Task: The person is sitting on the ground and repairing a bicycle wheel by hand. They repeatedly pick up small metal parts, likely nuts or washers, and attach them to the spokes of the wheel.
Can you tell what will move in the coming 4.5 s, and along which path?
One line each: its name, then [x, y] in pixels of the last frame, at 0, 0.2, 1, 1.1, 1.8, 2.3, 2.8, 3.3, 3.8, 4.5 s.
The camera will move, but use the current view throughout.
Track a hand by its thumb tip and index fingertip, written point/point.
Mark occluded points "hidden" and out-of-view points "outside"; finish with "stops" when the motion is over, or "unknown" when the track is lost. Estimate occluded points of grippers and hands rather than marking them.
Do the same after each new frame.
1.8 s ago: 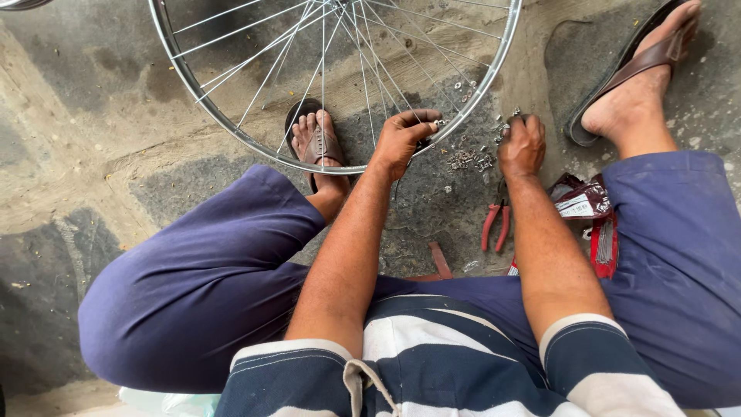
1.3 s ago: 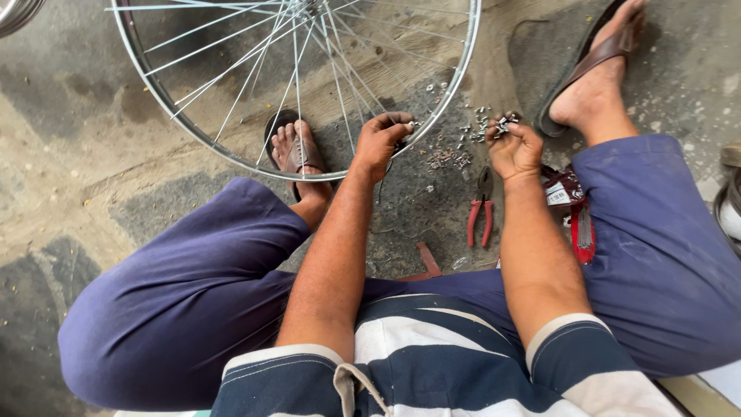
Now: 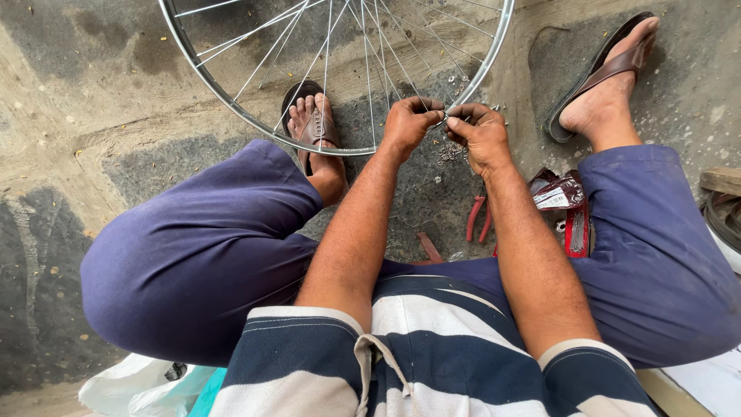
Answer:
left hand: [439, 115]/[439, 108] [439, 117]/[440, 109] [436, 106]/[425, 104] [437, 106]/[424, 103] [436, 106]/[425, 107] [438, 107]/[426, 108] [441, 109]/[431, 98] [441, 108]/[424, 93] stops
right hand: [451, 119]/[453, 113] [447, 120]/[449, 114] [439, 134]/[443, 125] [438, 131]/[447, 124] [437, 128]/[454, 127] [439, 126]/[455, 127] [441, 124]/[447, 126] [451, 135]/[450, 127] [474, 135]/[477, 132] [454, 135]/[458, 131]

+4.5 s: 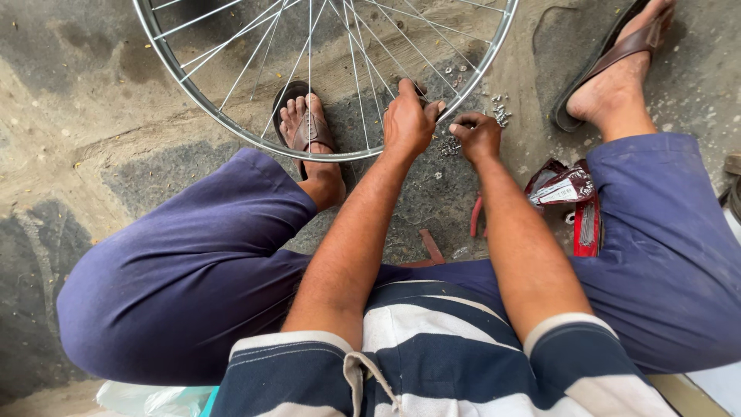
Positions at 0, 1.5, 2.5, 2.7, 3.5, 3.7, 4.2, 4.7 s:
silver spoked bicycle wheel: [328, 49] [328, 50] [330, 57] [332, 58] [330, 68] [331, 67] [329, 29] outside
left hand: [438, 105]/[416, 92] [437, 116]/[436, 123] [420, 118]/[425, 106] [390, 122]/[385, 103] [421, 117]/[411, 109] [421, 115]/[411, 107] [424, 119]/[406, 99] [427, 123]/[409, 104]
right hand: [450, 128]/[455, 122] [440, 132]/[445, 129] [443, 128]/[448, 118] [446, 128]/[448, 119] [427, 142]/[444, 137] [425, 140]/[442, 137] [427, 135]/[430, 124] [433, 137]/[436, 129]

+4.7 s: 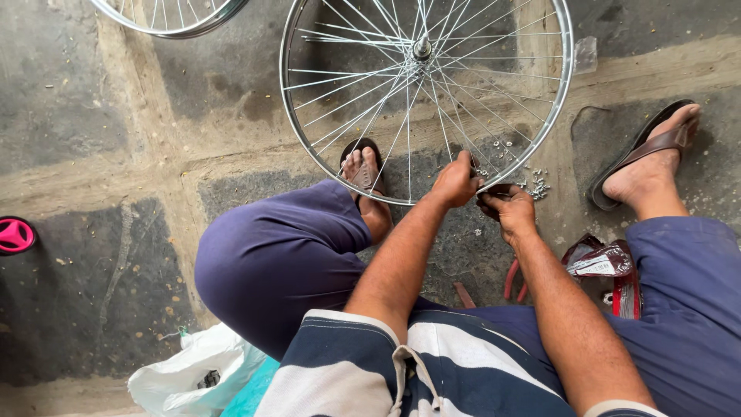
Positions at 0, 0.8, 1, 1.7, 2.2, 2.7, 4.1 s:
silver spoked bicycle wheel: [425, 67] [422, 79] [420, 83] [412, 102] [418, 108] [411, 93] [432, 54]
left hand: [484, 181]/[470, 164] [486, 179]/[474, 162] [484, 182]/[472, 163] [493, 180]/[477, 167] [498, 177]/[484, 163] [507, 185]/[505, 179] [451, 107]/[446, 104]
right hand: [486, 195]/[489, 190] [486, 203]/[483, 196] [489, 203]/[487, 197] [499, 195]/[503, 195] [493, 207]/[499, 204] [508, 187]/[506, 185] [496, 185]/[497, 178]

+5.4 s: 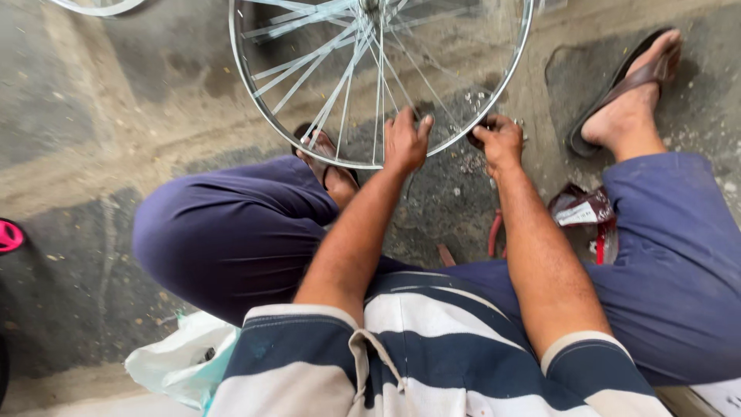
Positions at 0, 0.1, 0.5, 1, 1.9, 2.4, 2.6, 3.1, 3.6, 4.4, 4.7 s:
silver spoked bicycle wheel: [380, 49] [375, 62] [370, 77] [371, 82] [369, 85] [362, 94] [362, 97] [363, 98] [364, 98] [363, 74] [361, 62]
left hand: [429, 120]/[416, 113] [436, 121]/[428, 120] [446, 120]/[437, 118] [447, 115]/[437, 117] [449, 122]/[439, 107] [449, 120]/[431, 101] [448, 122]/[431, 106] [449, 121]/[427, 103] [448, 122]/[431, 105] [454, 109]/[440, 114] [459, 119]/[461, 122]
right hand: [475, 130]/[477, 124] [473, 132]/[475, 129] [452, 144]/[453, 137] [456, 138]/[457, 132] [457, 134]/[465, 128] [476, 147]/[477, 143] [475, 147]/[472, 143] [459, 164]/[462, 160] [451, 171]/[458, 172] [464, 126]/[468, 123] [462, 126]/[464, 121]

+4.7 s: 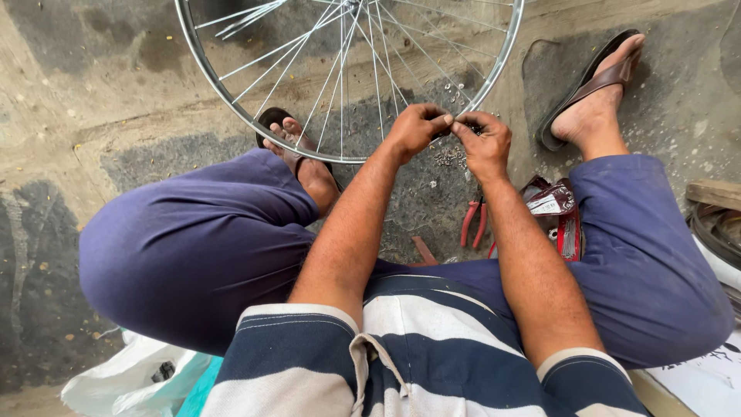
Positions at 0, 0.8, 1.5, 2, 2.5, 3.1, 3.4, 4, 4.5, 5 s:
silver spoked bicycle wheel: [351, 49] [353, 49] [364, 65] [354, 68] [356, 72] [355, 25] [352, 24] [358, 20] outside outside
left hand: [451, 117]/[452, 119] [451, 122]/[452, 120] [417, 124]/[406, 113] [436, 116]/[423, 104] [439, 116]/[429, 109] [440, 121]/[427, 103] [442, 121]/[430, 105] [440, 126]/[426, 109] [446, 130]/[433, 114] [447, 130]/[433, 114]
right hand: [456, 124]/[458, 119] [456, 130]/[464, 123] [467, 128]/[472, 123] [442, 142]/[452, 134] [444, 135]/[462, 136] [441, 138]/[443, 126] [444, 140]/[443, 128] [447, 135]/[445, 133] [454, 135]/[454, 130] [454, 138]/[455, 135]

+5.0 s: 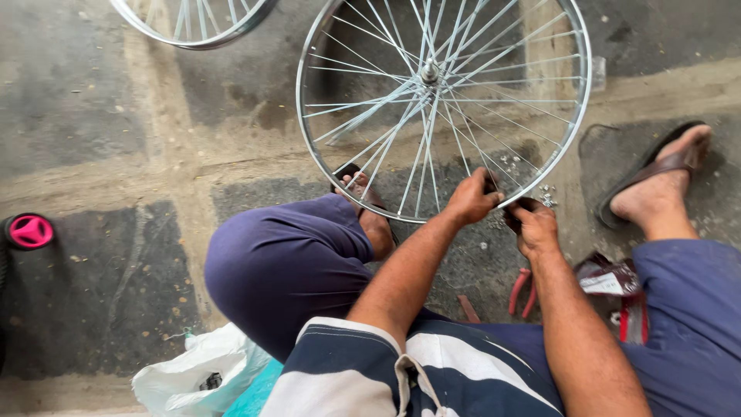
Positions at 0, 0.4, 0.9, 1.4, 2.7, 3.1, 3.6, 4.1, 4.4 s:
silver spoked bicycle wheel: [438, 81] [437, 82] [438, 93] [437, 88] [422, 127] [422, 127] [419, 130] stops
left hand: [505, 198]/[493, 181] [451, 154]/[448, 135] [450, 119]/[447, 115] [425, 154]/[421, 122] [487, 187]/[479, 184] [488, 187]/[483, 183] [498, 193]/[494, 185] stops
right hand: [511, 205]/[512, 203] [508, 197]/[507, 191] [514, 196]/[514, 190] [509, 188]/[509, 183] [486, 204]/[489, 210] [472, 201]/[475, 205] [520, 210]/[521, 207] [501, 223]/[505, 221] [493, 221]/[497, 221]

